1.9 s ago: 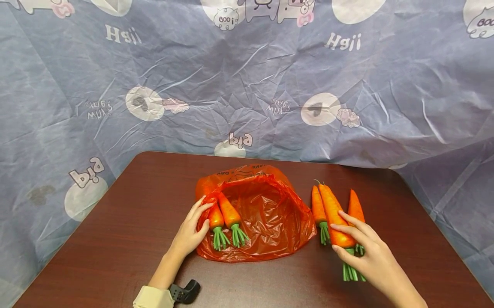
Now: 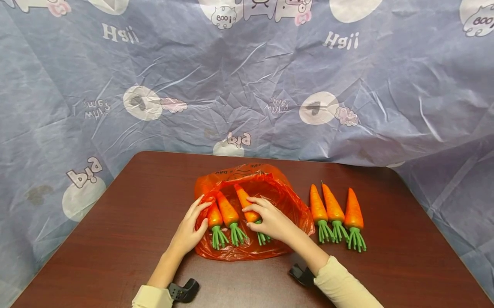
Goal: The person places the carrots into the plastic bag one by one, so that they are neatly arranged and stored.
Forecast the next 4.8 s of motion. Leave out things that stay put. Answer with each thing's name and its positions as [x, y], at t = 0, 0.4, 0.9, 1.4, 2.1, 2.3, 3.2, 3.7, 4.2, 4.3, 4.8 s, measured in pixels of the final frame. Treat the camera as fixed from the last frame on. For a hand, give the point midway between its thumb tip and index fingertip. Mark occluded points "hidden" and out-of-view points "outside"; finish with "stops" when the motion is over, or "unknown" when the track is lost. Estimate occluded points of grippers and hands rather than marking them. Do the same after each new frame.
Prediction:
right hand: [252, 219] [245, 217] [243, 217] [241, 217] [246, 210] [250, 208] [287, 208] [319, 211] [347, 209] [351, 209] [358, 215]

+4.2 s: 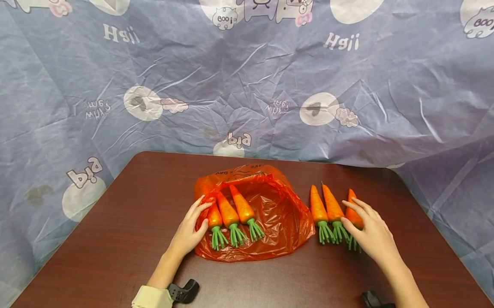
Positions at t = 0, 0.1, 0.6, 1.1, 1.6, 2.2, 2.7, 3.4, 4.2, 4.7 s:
orange carrot with green top: [353, 216] [353, 216] [353, 216] [354, 215] [355, 216] [354, 210] [343, 207] [315, 220] [281, 222] [264, 208]
right hand: [347, 210] [351, 210] [358, 216] [356, 218] [357, 219] [357, 214] [345, 214] [320, 230] [286, 230] [267, 213]

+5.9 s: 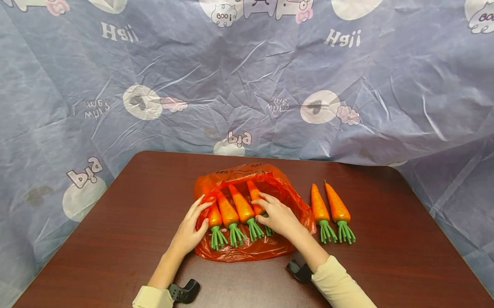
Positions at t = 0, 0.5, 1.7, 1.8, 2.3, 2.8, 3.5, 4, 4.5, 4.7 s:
orange carrot with green top: [338, 209] [338, 209] [338, 209] [338, 209] [338, 209] [338, 210] [340, 210] [342, 202] [328, 204] [322, 208]
right hand: [259, 210] [267, 206] [315, 206] [320, 207] [340, 210] [343, 213] [344, 214] [345, 208] [332, 212] [326, 215]

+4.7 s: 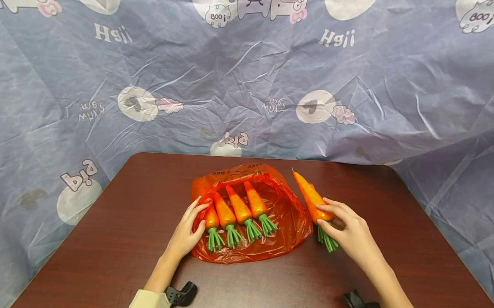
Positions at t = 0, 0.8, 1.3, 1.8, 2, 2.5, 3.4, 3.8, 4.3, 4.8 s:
orange carrot with green top: [317, 208] [291, 220] [276, 210] [270, 201] [269, 201] [269, 201] [273, 204] stops
right hand: [322, 215] [298, 231] [281, 219] [273, 210] [272, 208] [273, 210] [289, 209] [311, 208] [316, 211] [318, 212]

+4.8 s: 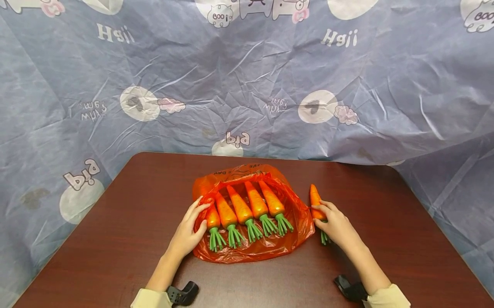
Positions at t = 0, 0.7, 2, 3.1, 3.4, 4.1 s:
orange carrot with green top: [317, 210] [323, 211] [281, 223] [270, 203] [269, 200] hidden
right hand: [320, 213] [324, 215] [284, 235] [271, 206] [271, 206] unknown

